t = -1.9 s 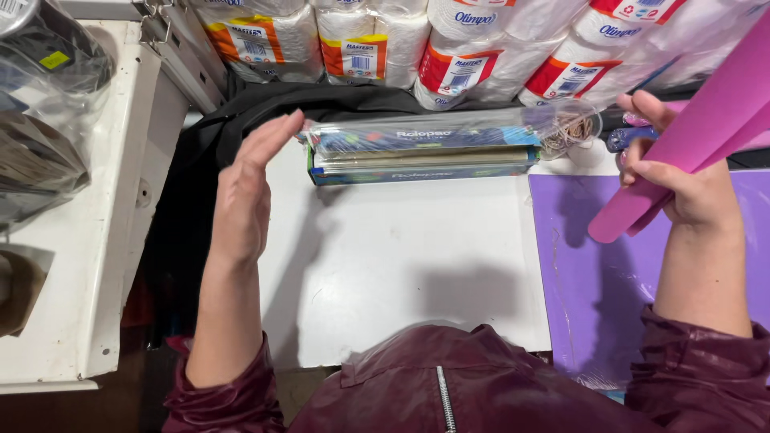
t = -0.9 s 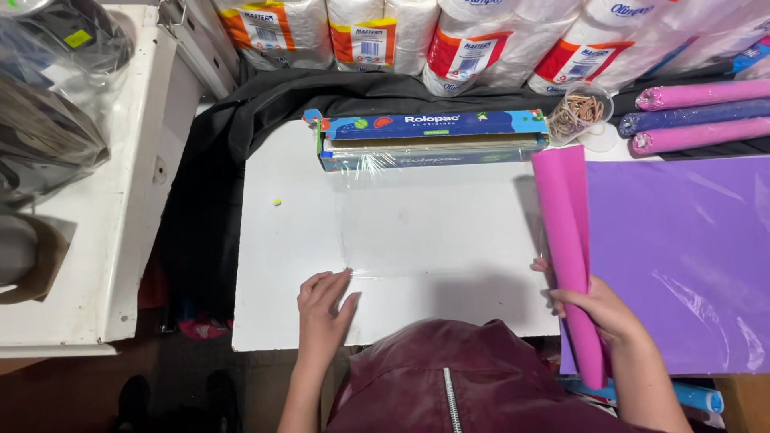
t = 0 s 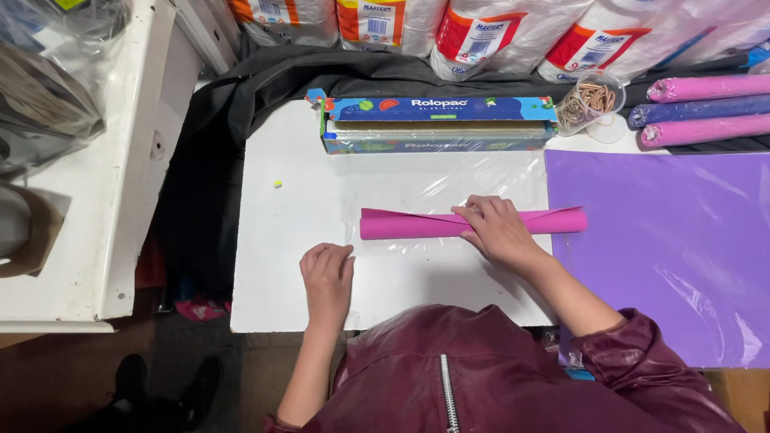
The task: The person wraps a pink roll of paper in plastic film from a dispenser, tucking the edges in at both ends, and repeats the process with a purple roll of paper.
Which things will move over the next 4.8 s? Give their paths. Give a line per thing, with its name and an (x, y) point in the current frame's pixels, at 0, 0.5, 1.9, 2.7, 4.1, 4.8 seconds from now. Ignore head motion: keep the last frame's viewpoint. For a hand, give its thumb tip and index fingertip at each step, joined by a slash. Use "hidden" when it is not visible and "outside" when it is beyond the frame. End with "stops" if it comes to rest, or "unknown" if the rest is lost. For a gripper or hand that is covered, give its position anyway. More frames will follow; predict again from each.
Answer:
left hand: (351, 258)/(350, 249) (362, 233)/(347, 235) (435, 226)/(421, 224) stops
right hand: (458, 236)/(455, 209) (463, 265)/(447, 229) (469, 245)/(473, 226) (511, 237)/(517, 227) (507, 241)/(518, 236) (527, 243)/(530, 241)

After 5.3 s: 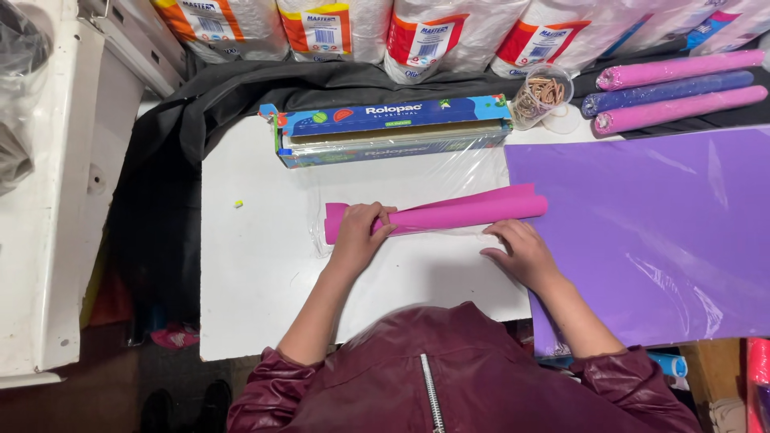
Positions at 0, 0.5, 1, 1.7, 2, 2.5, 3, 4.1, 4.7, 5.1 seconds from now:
left hand: (395, 227)/(385, 227) (396, 227)/(385, 227) (397, 227)/(385, 227) (394, 224)/(384, 226) (393, 223)/(385, 223) (392, 222)/(386, 219) (391, 220)/(389, 211) (307, 230)/(307, 228) (386, 232)/(383, 212) (377, 221)/(383, 208)
right hand: (485, 245)/(489, 236) (496, 231)/(496, 230) (488, 228)/(493, 216) (479, 206)/(494, 207) (480, 200)/(495, 192) (420, 246)/(407, 228) (428, 227)/(419, 207) (417, 224)/(407, 199) (415, 220)/(411, 192) (418, 219)/(413, 186)

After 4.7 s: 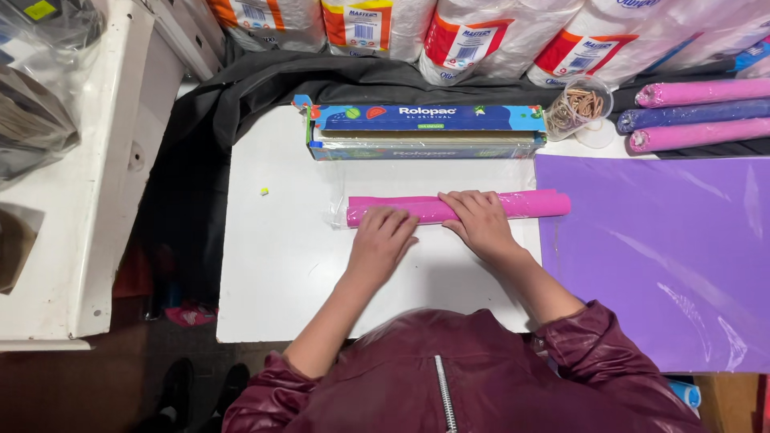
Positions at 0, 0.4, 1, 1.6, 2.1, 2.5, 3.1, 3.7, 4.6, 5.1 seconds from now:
pink paper roll: (458, 208) (459, 206) (459, 203) (458, 202) (459, 200) (458, 185) (457, 178) stops
clear plastic film sheet: (436, 189) (437, 187) (439, 188) (439, 186) (440, 186) (438, 176) (436, 172) (441, 173) (432, 171) (438, 172)
left hand: (413, 234)/(412, 213) (403, 222)/(410, 209) (403, 214)/(412, 201) (404, 213)/(412, 200) (400, 207)/(410, 195) (402, 205)/(411, 185) (402, 190)/(408, 173) (394, 175)/(397, 167) (401, 188)/(407, 172) (401, 188)/(407, 172)
right hand: (441, 224)/(440, 196) (445, 224)/(444, 190) (448, 249)/(437, 236) (512, 187)/(523, 174) (468, 217)/(473, 201) (469, 195)/(477, 177) (470, 184)/(475, 166) (318, 151)/(313, 146) (447, 146)/(441, 147) (530, 144)/(522, 146)

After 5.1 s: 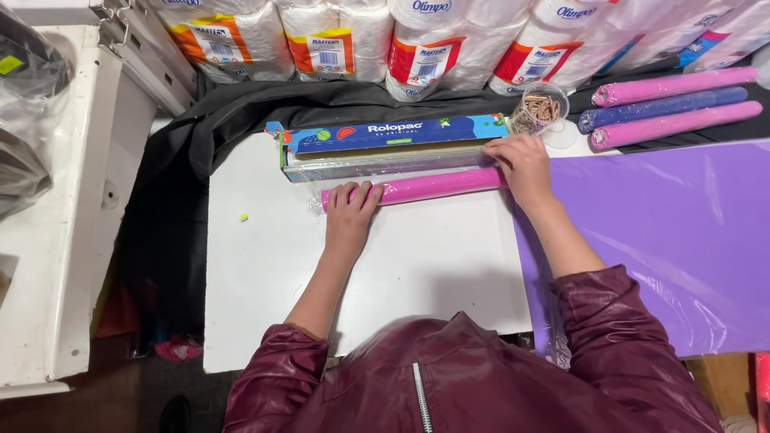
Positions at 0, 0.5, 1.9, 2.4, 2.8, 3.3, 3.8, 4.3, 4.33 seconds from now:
pink paper roll: (428, 186) (429, 186) (427, 176) (428, 218) (419, 231) (453, 233) (444, 217) (433, 218) (434, 219)
clear plastic film sheet: (410, 184) (410, 186) (415, 176) (408, 222) (398, 236) (430, 240) (419, 218) (411, 218) (412, 217)
left hand: (376, 203)/(380, 187) (376, 202)/(381, 185) (351, 198)/(359, 168) (347, 262)/(355, 230) (344, 269)/(357, 250) (365, 279)/(378, 258) (310, 219)/(322, 206) (291, 217)/(298, 206) (296, 219)/(299, 206)
right hand: (494, 150)/(486, 153) (464, 184)/(467, 165) (484, 193)/(472, 171) (467, 226)/(460, 198) (452, 236)/(445, 209) (408, 254)/(399, 235) (462, 228)/(469, 215) (451, 234)/(460, 220) (451, 234)/(460, 221)

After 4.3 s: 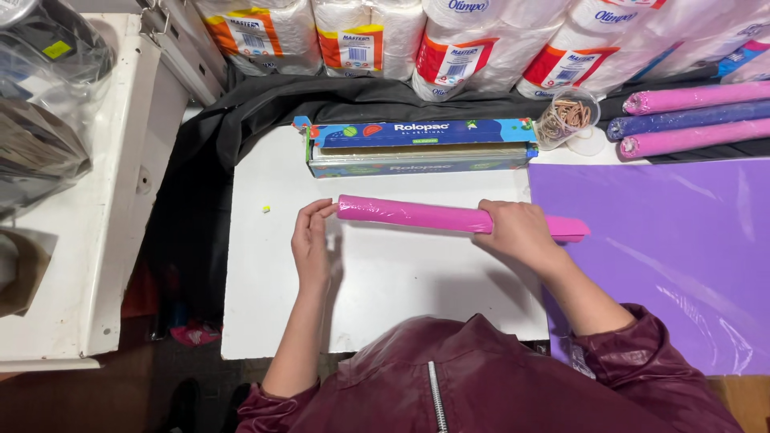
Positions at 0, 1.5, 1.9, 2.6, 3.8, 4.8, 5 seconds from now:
pink paper roll: (462, 219) (418, 223) (429, 232) stops
clear plastic film sheet: (438, 216) (400, 225) (411, 233) stops
clear plastic film sheet: hidden hidden hidden hidden (423, 155) (434, 148) (430, 137)
left hand: (324, 212)/(326, 200) (312, 224)/(313, 219) (321, 205)/(310, 184) (314, 169)/(309, 152) (317, 165)/(321, 158) (330, 150)/(330, 140) (324, 140)/(325, 126)
right hand: (476, 235)/(486, 223) (521, 196)/(515, 197) (526, 171)/(531, 152) (471, 158)/(468, 151) (531, 160)/(522, 150) (552, 147)/(539, 133) (560, 134)/(546, 118)

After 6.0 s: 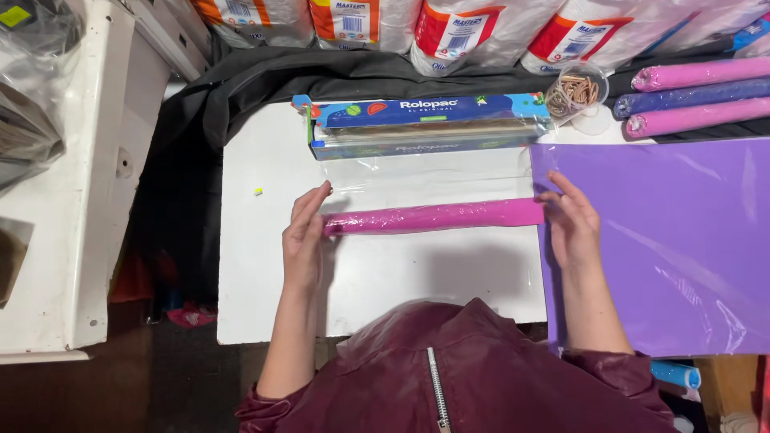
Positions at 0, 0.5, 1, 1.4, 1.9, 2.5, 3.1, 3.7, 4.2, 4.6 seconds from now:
pink paper roll: (433, 218) (388, 186) (388, 186) (388, 186) (388, 186) (389, 185) (388, 188) (388, 188) (389, 184) (386, 182)
clear plastic film sheet: (436, 178) (433, 189) (428, 175) (432, 186) (429, 183) (418, 180) (425, 187) (424, 185) (427, 175) (427, 173)
left hand: (317, 214)/(322, 185) (301, 233)/(315, 209) (297, 213)/(317, 188) (312, 223)/(331, 211) (327, 209)/(314, 207) (323, 209)/(324, 208) (327, 216)/(325, 217) (316, 222)/(309, 213) (390, 197)/(392, 176) (387, 189)/(393, 178)
right hand: (566, 198)/(560, 174) (575, 220)/(562, 201) (570, 192)/(552, 172) (563, 212)/(547, 203) (517, 205)/(530, 193) (507, 177)/(507, 179) (524, 203)/(521, 204) (517, 207)/(525, 204) (482, 191)/(475, 177) (469, 192)/(468, 176)

